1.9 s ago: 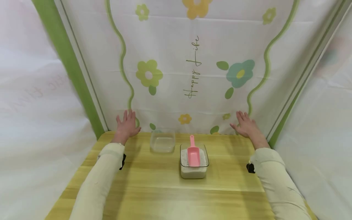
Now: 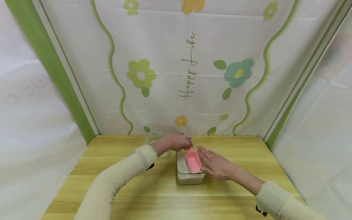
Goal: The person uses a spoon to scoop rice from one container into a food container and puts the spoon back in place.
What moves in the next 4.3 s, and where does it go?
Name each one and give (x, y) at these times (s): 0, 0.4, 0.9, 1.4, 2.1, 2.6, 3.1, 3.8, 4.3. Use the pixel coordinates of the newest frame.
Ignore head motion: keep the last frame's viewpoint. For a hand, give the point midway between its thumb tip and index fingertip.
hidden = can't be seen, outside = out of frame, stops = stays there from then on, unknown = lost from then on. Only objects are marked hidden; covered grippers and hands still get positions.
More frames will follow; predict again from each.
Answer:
pink plastic scoop: (192, 159) (187, 156) (182, 154) (182, 155) (186, 157) (183, 158) (182, 160) (182, 159) (179, 155)
left hand: (188, 150) (174, 150) (171, 153) (176, 154) (180, 160) (175, 160) (171, 161) (170, 163) (167, 161)

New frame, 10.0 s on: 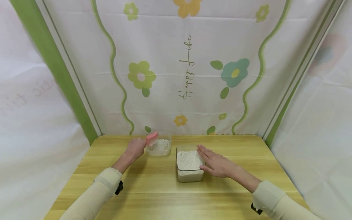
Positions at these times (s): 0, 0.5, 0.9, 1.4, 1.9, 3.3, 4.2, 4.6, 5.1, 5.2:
pink plastic scoop: (151, 139) (152, 138) (154, 137) (166, 141) (175, 145) (188, 157) (185, 156) (183, 153) (180, 150) (179, 149)
left hand: (141, 148) (142, 148) (143, 147) (156, 148) (164, 149) (185, 155) (177, 154) (171, 150) (167, 150) (167, 150)

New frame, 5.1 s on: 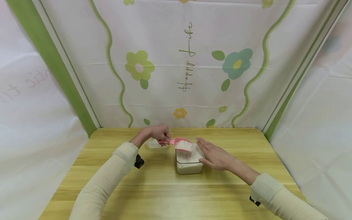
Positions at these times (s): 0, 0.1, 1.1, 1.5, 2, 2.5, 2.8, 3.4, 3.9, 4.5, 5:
pink plastic scoop: (179, 144) (178, 143) (170, 140) (164, 140) (157, 139) (151, 136) (148, 135) (146, 134) (147, 134) (149, 134) (149, 135)
left hand: (166, 144) (166, 145) (157, 145) (151, 145) (145, 146) (141, 144) stops

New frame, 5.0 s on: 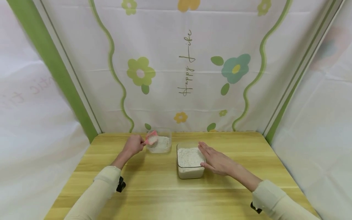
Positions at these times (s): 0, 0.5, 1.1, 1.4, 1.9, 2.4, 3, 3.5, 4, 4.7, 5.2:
pink plastic scoop: (151, 139) (151, 138) (152, 137) (153, 137) (155, 136) (162, 138) (178, 143) (186, 146) (189, 152) (187, 152) (186, 155)
left hand: (143, 147) (142, 147) (144, 147) (143, 147) (143, 143) (153, 145) (166, 147) (177, 149) (186, 150) (184, 149) (179, 152)

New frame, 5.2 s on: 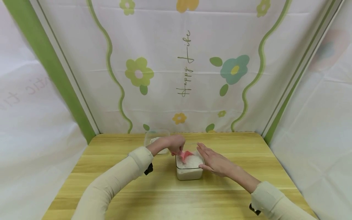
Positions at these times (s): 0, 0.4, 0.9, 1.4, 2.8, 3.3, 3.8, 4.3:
pink plastic scoop: (185, 156) (183, 157) (184, 159) (183, 158) (171, 144) (164, 142) (154, 139) (147, 139)
left hand: (177, 153) (175, 157) (173, 161) (171, 161) (160, 151) (153, 150) (145, 148) (139, 147)

